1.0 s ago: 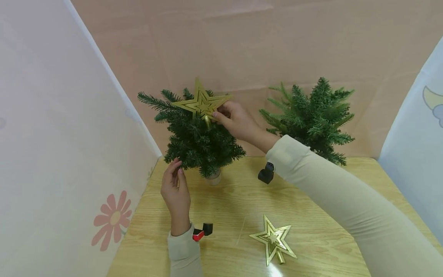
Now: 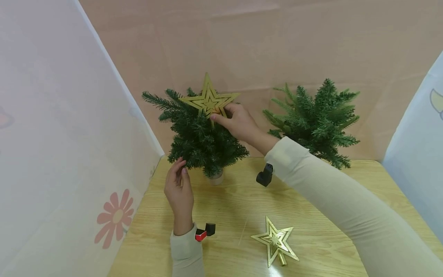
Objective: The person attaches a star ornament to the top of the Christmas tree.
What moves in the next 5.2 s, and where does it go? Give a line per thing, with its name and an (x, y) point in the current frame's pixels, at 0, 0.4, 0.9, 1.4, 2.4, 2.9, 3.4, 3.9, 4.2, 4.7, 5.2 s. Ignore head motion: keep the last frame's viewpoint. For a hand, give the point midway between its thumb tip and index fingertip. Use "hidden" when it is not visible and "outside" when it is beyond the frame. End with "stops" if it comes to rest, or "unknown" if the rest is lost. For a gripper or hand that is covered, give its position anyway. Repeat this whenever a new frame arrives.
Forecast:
left hand: (186, 166) (187, 167) (187, 165) (186, 166) (182, 171) (226, 173) (261, 170) (281, 160) (283, 157) (287, 155) (292, 157)
right hand: (218, 118) (219, 117) (219, 114) (220, 111) (270, 157) (293, 214) (301, 241) (301, 244) (300, 246) (298, 250) (296, 254)

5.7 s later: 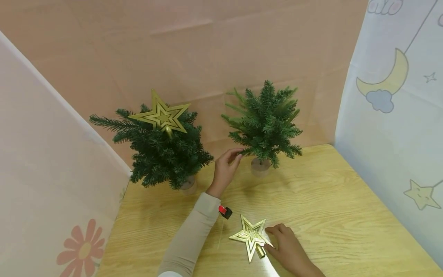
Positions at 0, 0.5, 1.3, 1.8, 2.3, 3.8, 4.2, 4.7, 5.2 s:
gold star tree topper: (251, 235) (252, 236) (253, 233) (262, 222) (266, 217) (279, 204) (283, 203) (282, 205) (286, 195)
left hand: (246, 153) (242, 153) (240, 152) (238, 153) (239, 154) (239, 159) (239, 160) stops
right hand: (270, 243) (270, 243) (271, 243) (276, 234) (279, 230) (291, 221) (294, 220) (294, 220) (298, 209)

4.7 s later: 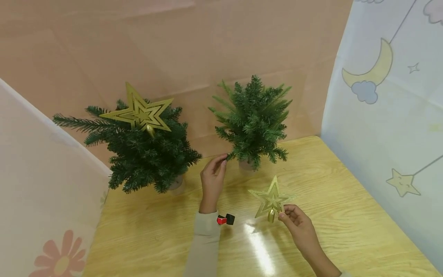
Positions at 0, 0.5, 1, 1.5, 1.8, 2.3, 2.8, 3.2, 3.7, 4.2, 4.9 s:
gold star tree topper: (272, 200) (276, 191) (278, 154) (265, 132) (262, 126) (263, 110) (264, 99) (263, 93) (263, 85) (261, 75) (261, 65)
right hand: (285, 215) (289, 204) (291, 169) (281, 144) (278, 137) (278, 124) (276, 112) (276, 106) (276, 99) (274, 89) (273, 78)

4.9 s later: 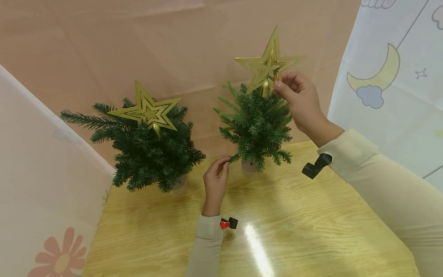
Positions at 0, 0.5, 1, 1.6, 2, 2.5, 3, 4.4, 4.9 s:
gold star tree topper: (269, 66) (271, 59) (274, 53) (272, 52) (270, 55) (269, 58) (266, 63) (263, 66) (263, 65)
right hand: (281, 80) (281, 74) (283, 70) (282, 68) (280, 70) (280, 73) (277, 76) (274, 80) (274, 79)

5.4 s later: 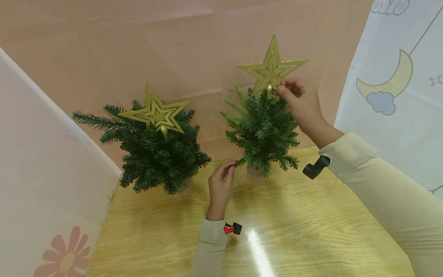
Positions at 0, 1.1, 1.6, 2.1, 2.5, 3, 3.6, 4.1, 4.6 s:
right hand: (282, 84) (274, 88) (274, 89) (274, 88) (274, 88) (272, 91) (274, 92) stops

